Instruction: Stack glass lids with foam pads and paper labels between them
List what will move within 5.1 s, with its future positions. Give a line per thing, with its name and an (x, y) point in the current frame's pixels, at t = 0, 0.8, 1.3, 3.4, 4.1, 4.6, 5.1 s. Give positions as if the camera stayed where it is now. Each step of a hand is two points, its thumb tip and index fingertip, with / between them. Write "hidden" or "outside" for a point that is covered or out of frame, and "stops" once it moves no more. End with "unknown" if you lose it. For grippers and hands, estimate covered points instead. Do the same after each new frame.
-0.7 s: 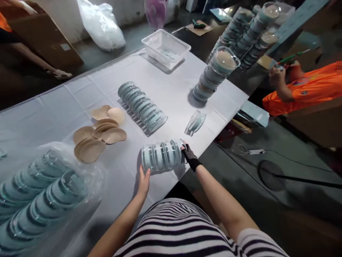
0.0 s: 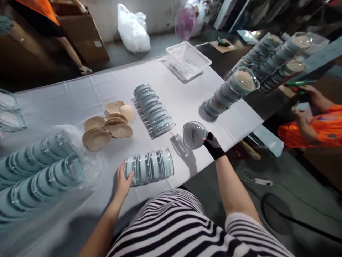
row of clear lids: (149, 167) (147, 168) (137, 179) hidden (148, 174) stops
single clear lid: (194, 135) (172, 155) (163, 158) stops
white plastic basket: (188, 59) (188, 59) (188, 59) (180, 75) (177, 72) stops
bunch of paper labels: hidden hidden hidden hidden (186, 67) (127, 116) (114, 161)
left hand: (132, 170)/(124, 162) (126, 176)/(119, 169) (105, 194)/(97, 189) (135, 153)/(131, 153) (137, 147)/(130, 142) (136, 147)/(135, 148) (139, 170)/(138, 163)
right hand: (202, 136)/(202, 130) (170, 162)/(174, 155) (158, 147)/(158, 138) (174, 90)/(171, 79) (187, 70)/(187, 71) (132, 117)/(129, 117) (130, 146)/(131, 141)

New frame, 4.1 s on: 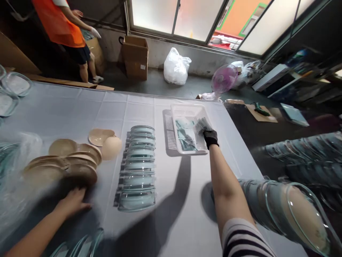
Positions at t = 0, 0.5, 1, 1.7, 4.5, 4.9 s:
row of clear lids: (80, 246) (80, 246) (80, 246) (80, 246) (48, 255) (50, 255)
single clear lid: (107, 252) (107, 252) (107, 252) (107, 252) (98, 250) (103, 243)
bunch of paper labels: (202, 126) (92, 163) (40, 215) (22, 218) (17, 227) (17, 227)
beige foam pad pair: (65, 175) (65, 175) (65, 175) (65, 175) outside outside
left hand: (89, 202)/(90, 187) (75, 215)/(75, 212) outside/(53, 252) outside/(19, 220) outside outside
right hand: (203, 131)/(203, 130) (89, 173)/(90, 168) (73, 204)/(85, 192) outside/(7, 240) outside outside

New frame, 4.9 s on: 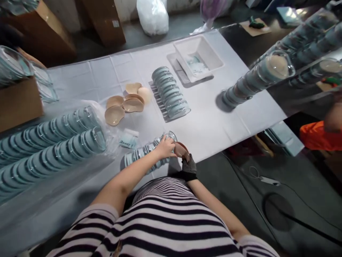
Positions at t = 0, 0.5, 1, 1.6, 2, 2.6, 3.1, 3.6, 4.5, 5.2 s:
row of clear lids: (147, 156) (147, 159) (149, 159) (154, 160) (154, 158) (154, 158) (154, 158) (154, 158) (154, 157) (158, 159)
bunch of paper labels: (129, 139) (129, 139) (129, 139) (134, 141) (132, 146) (131, 142) stops
paper label: hidden hidden hidden hidden hidden (146, 131) (154, 119) (143, 113) hidden hidden
beige foam pad pair: (181, 151) (180, 148) (174, 145) hidden hidden hidden hidden hidden hidden hidden
beige foam pad pair: (124, 111) (124, 111) (124, 111) (124, 111) (124, 111) (124, 111) (134, 113) (138, 133) (185, 166) (177, 159)
left hand: (176, 157)/(174, 151) (177, 157)/(175, 148) (177, 156)/(177, 146) (128, 135)/(127, 134) (134, 138)/(134, 140) (141, 123)/(140, 126) (142, 109)/(143, 109) (127, 124)/(150, 123) (169, 160)/(168, 152) (174, 164)/(171, 155)
right hand: (185, 159)/(186, 152) (180, 153)/(183, 151) unknown

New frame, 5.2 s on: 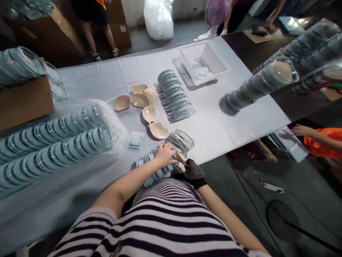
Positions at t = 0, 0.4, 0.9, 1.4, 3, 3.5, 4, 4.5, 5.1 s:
row of clear lids: (161, 158) (163, 156) (162, 154) (160, 155) (160, 155) (160, 155) (163, 152) (166, 149) (167, 150)
paper label: hidden hidden hidden (136, 137) (165, 121) hidden hidden hidden hidden
beige foam pad pair: (153, 123) (153, 123) (153, 123) (153, 123) (162, 119) (158, 141) (168, 149) (176, 156) (173, 155)
left hand: (178, 164)/(175, 155) (179, 163)/(177, 156) (133, 138)/(129, 136) (131, 136)/(133, 137) (159, 119)/(158, 113) (148, 127)/(161, 127) (164, 168)/(166, 160) (172, 165)/(170, 159) (172, 164)/(173, 159)
right hand: (183, 162)/(183, 161) (179, 165)/(178, 164) (176, 154)/(180, 158) (162, 145)/(161, 144) (161, 111)/(158, 108) (164, 155)/(158, 135) unknown

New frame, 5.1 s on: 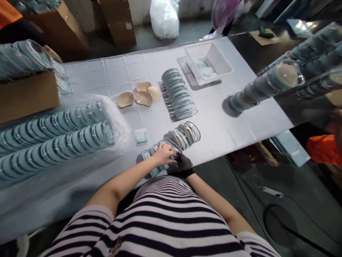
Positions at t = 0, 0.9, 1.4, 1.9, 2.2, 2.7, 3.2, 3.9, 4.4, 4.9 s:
paper label: (142, 137) (144, 134) (149, 129) (148, 133) (166, 124) (162, 114) (138, 128) hidden hidden hidden
beige foam pad pair: (135, 99) (135, 99) (135, 99) (135, 99) (135, 95) (156, 110) (151, 141) (156, 174) (171, 175) (164, 165)
left hand: (173, 161)/(174, 157) (143, 138)/(140, 134) (149, 134)/(148, 128) (147, 130)/(145, 137) (150, 100)/(149, 95) (153, 107)/(155, 109) (126, 131)/(151, 130) (147, 158)/(158, 163) (156, 165)/(159, 157) (158, 168)/(157, 161)
right hand: (176, 158)/(175, 156) (169, 144)/(171, 147) (149, 126)/(149, 127) (153, 130)/(151, 133) (170, 120)/(170, 123) (166, 111)/(165, 113) (147, 116)/(148, 116) (161, 183)/(162, 169) (165, 167)/(165, 165) (165, 174)/(169, 166)

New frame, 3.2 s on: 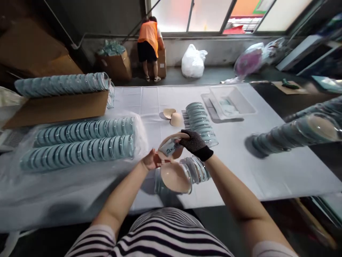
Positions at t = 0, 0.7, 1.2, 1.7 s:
beige foam pad pair: (174, 163) (169, 200) (184, 207) (177, 193)
left hand: (156, 148)/(174, 152) (164, 179)/(172, 189) (169, 190)/(172, 182) (170, 194)/(170, 186)
right hand: (176, 139)/(175, 138) (173, 212)/(176, 197) (178, 195)/(178, 193) (177, 204)/(182, 196)

